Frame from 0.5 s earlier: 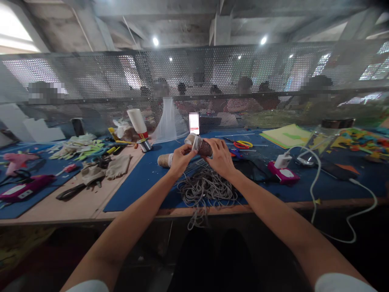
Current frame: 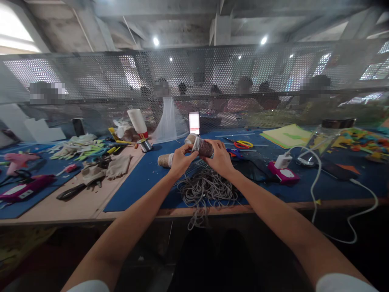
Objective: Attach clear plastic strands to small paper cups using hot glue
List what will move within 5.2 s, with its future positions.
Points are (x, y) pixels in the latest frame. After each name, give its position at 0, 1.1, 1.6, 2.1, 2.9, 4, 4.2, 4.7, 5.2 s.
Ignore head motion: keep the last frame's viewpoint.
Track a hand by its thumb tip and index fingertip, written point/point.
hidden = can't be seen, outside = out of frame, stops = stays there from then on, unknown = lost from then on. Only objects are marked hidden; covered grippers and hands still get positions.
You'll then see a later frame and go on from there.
left hand: (198, 151)/(198, 149) (199, 152)/(197, 151) (197, 151)/(198, 149) (196, 149)/(197, 151) (198, 153)/(199, 148) (201, 153)/(199, 150) (200, 154)/(199, 149) (192, 146)/(192, 151) (197, 149)/(197, 149)

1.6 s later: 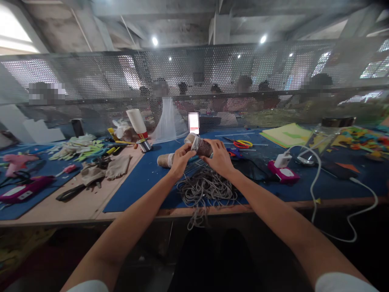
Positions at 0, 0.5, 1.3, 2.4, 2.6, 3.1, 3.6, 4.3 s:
left hand: (197, 151)/(198, 149) (195, 149)/(197, 151) (198, 153)/(199, 147) (201, 153)/(199, 150) (199, 154)/(198, 148) (191, 146)/(191, 151) (196, 148)/(196, 149) (196, 149)/(196, 149)

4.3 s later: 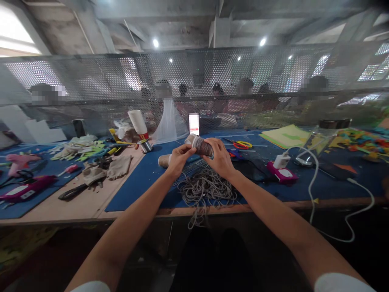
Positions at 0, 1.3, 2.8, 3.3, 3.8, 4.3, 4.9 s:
paper cup wrapped in grey cord: (202, 146) (203, 152) (202, 154) (198, 153) (200, 157) stops
right hand: (205, 155)/(204, 140) (202, 155)/(200, 145) (207, 149)/(206, 150) (207, 149)/(206, 150) (204, 148)/(205, 151) (203, 150)/(205, 155) (202, 151)/(204, 156)

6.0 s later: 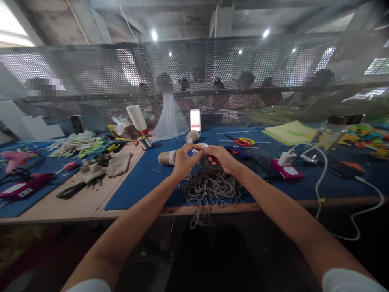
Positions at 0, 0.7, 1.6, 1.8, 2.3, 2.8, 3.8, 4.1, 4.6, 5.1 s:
right hand: (203, 148)/(207, 155) (204, 148)/(207, 154) (204, 151)/(208, 156) (204, 150)/(207, 156) (205, 149)/(209, 154) (205, 148)/(204, 147) (206, 149)/(210, 152) (207, 152)/(211, 160) (206, 147)/(206, 151) (204, 146)/(208, 154)

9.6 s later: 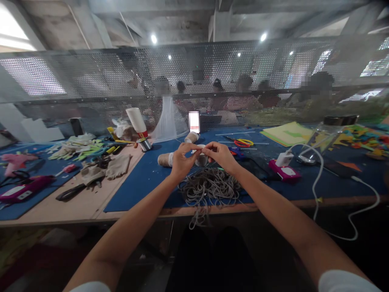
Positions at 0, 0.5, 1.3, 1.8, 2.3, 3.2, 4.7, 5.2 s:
paper cup wrapped in grey cord: (201, 157) (201, 157) (201, 157) (201, 154) (201, 152) (205, 145) (204, 144) (205, 149)
left hand: (201, 150)/(202, 149) (202, 153)/(203, 153) (199, 151)/(200, 154) (202, 157)/(204, 153) (195, 146)/(195, 144) (200, 150)/(199, 148) (199, 149)/(199, 147) (202, 151)/(202, 153)
right hand: (202, 150)/(204, 151) (204, 153)/(207, 156) (205, 150)/(204, 154) (212, 144)/(208, 143) (201, 152)/(203, 140) (203, 154)/(205, 135) (204, 152)/(205, 137) (207, 148)/(207, 148)

